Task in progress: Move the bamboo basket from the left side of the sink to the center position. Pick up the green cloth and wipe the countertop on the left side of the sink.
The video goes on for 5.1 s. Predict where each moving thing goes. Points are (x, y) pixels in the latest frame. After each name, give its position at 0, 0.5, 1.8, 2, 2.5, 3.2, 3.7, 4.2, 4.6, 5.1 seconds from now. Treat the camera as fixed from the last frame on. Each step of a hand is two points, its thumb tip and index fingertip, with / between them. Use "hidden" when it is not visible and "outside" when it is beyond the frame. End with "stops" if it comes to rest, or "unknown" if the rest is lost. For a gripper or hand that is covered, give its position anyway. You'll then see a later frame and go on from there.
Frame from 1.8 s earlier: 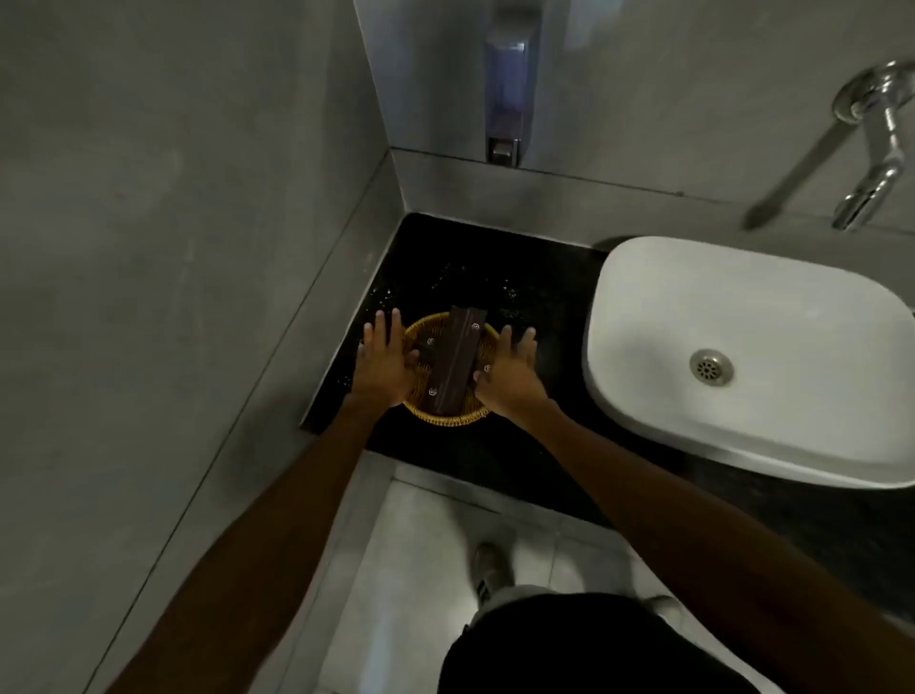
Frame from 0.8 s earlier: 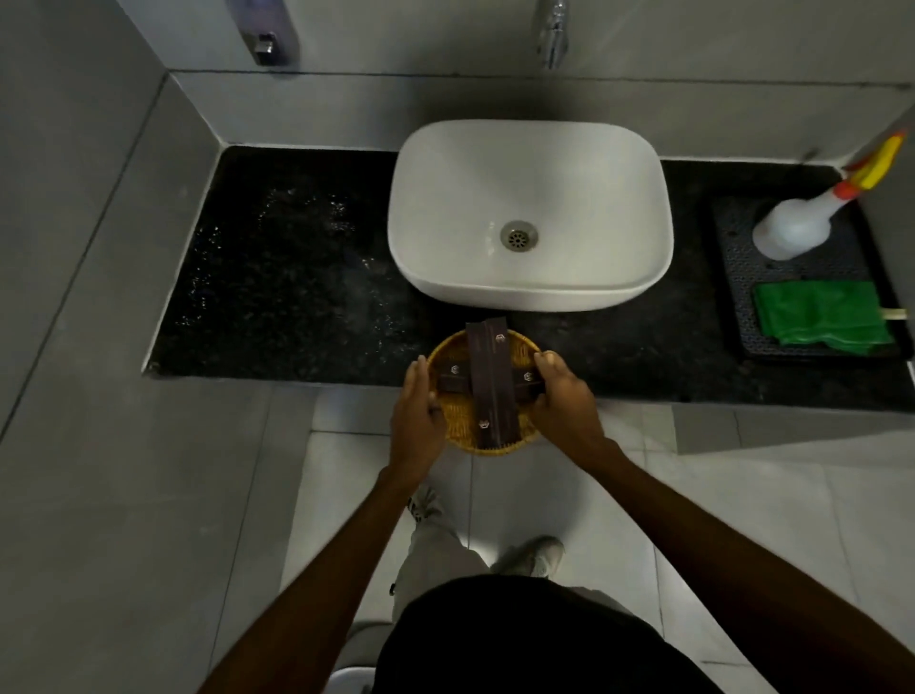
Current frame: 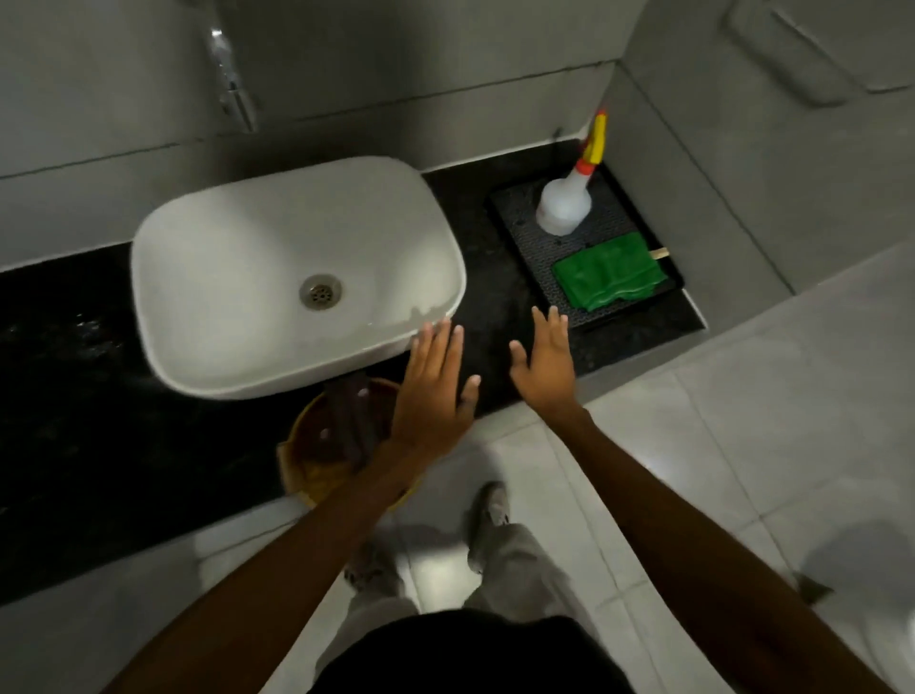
green cloth: (609, 272) (620, 257) (42, 450) (97, 389) (116, 328) (84, 396) (188, 448) (184, 449) (95, 320) outside
left hand: (471, 381)/(454, 336) (589, 281)/(561, 252) (33, 470)/(23, 446) (30, 434)/(25, 408) (43, 436)/(33, 406) (40, 435)/(27, 403) (37, 436)/(23, 404) (35, 437)/(18, 404) (36, 432)/(18, 401) (22, 354)/(11, 331)
right hand: (513, 346)/(537, 315) (616, 265)/(658, 252) (95, 447)/(77, 423) (81, 416)/(141, 360) (133, 330)/(153, 294) (113, 411)/(111, 375) (199, 448)/(218, 408) (190, 437)/(222, 400) (86, 319)/(117, 287) (65, 337)/(87, 306)

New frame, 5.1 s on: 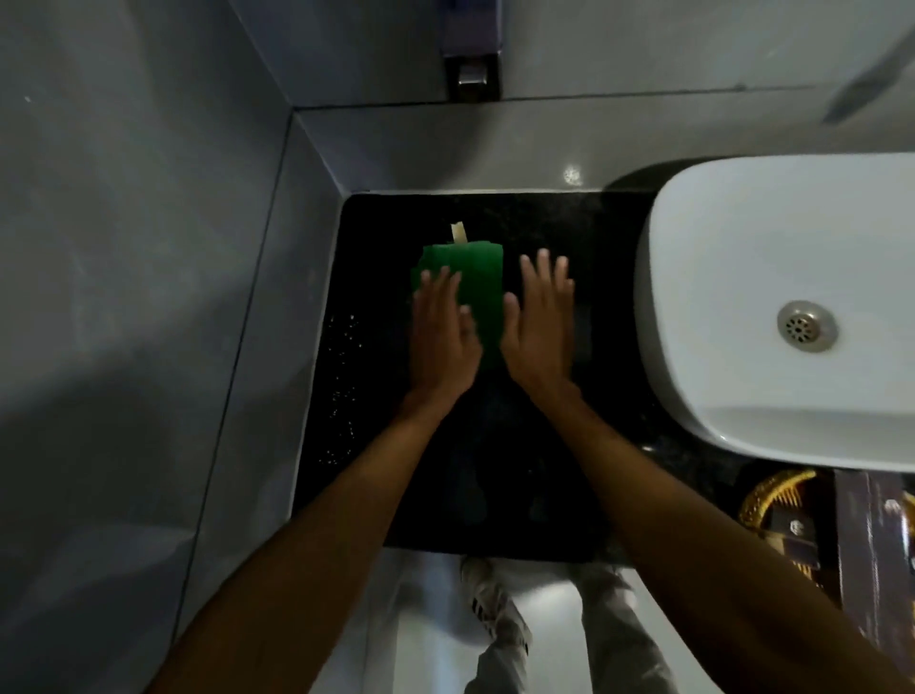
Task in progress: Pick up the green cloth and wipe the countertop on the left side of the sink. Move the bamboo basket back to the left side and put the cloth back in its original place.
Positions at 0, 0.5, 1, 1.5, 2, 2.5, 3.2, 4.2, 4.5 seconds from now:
round bamboo basket with dark boxes: (844, 551) (844, 551) (844, 551) (844, 551) (844, 551) (844, 551) (844, 551) (645, 555) (477, 435)
green cloth: (463, 291) (359, 303) (351, 369) (373, 462) (403, 308) (446, 388) (467, 281) (477, 296) (477, 296)
left hand: (470, 305)/(458, 274) (382, 292)/(347, 265) (375, 370)/(345, 338) (399, 467)/(379, 419) (436, 323)/(418, 285) (446, 405)/(421, 372) (447, 282)/(433, 236) (577, 587)/(587, 619) (398, 448)/(404, 463)
right hand: (514, 300)/(530, 268) (513, 311)/(533, 279) (516, 311)/(534, 280) (514, 308)/(534, 277) (519, 310)/(536, 279) (458, 395)/(449, 365) (498, 328)/(492, 279) (747, 584)/(773, 616) (556, 465)/(564, 490)

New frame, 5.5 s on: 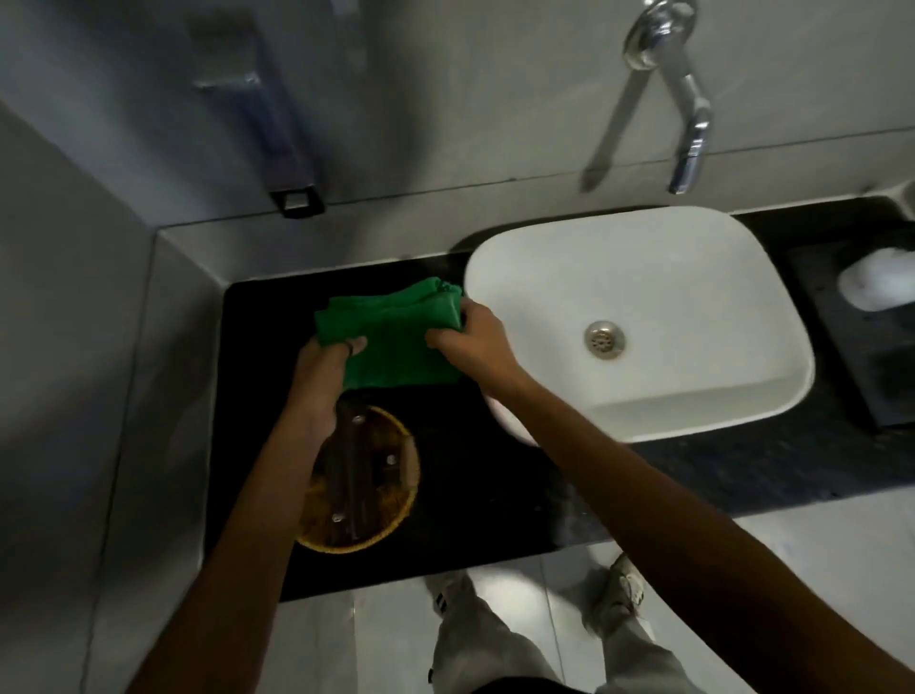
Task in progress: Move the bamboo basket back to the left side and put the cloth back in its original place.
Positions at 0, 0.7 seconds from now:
green cloth: (393, 338) (892, 345)
left hand: (363, 345)/(362, 333) (862, 364)/(841, 361)
right hand: (427, 337)/(430, 319) outside

